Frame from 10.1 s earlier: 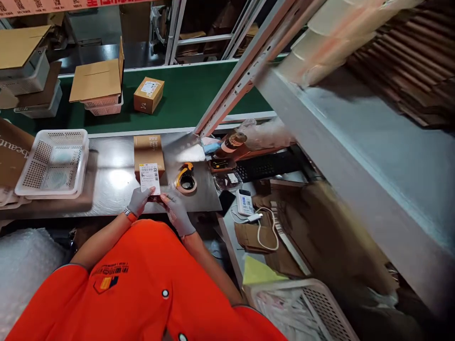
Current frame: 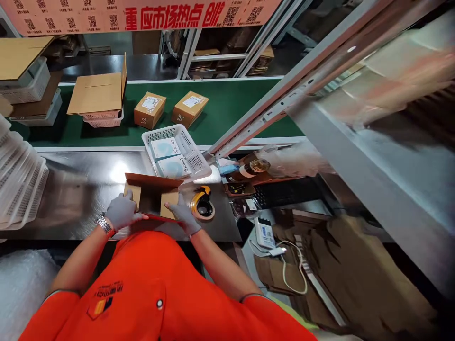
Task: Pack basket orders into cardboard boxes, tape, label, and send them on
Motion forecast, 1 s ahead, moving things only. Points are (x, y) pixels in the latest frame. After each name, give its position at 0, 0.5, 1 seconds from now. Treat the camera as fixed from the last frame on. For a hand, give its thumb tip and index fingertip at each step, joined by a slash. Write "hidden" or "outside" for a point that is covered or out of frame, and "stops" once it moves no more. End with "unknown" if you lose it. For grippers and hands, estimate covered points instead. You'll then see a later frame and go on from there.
left hand: (147, 218)/(134, 211) (144, 200)/(125, 180) (138, 192)/(132, 190)

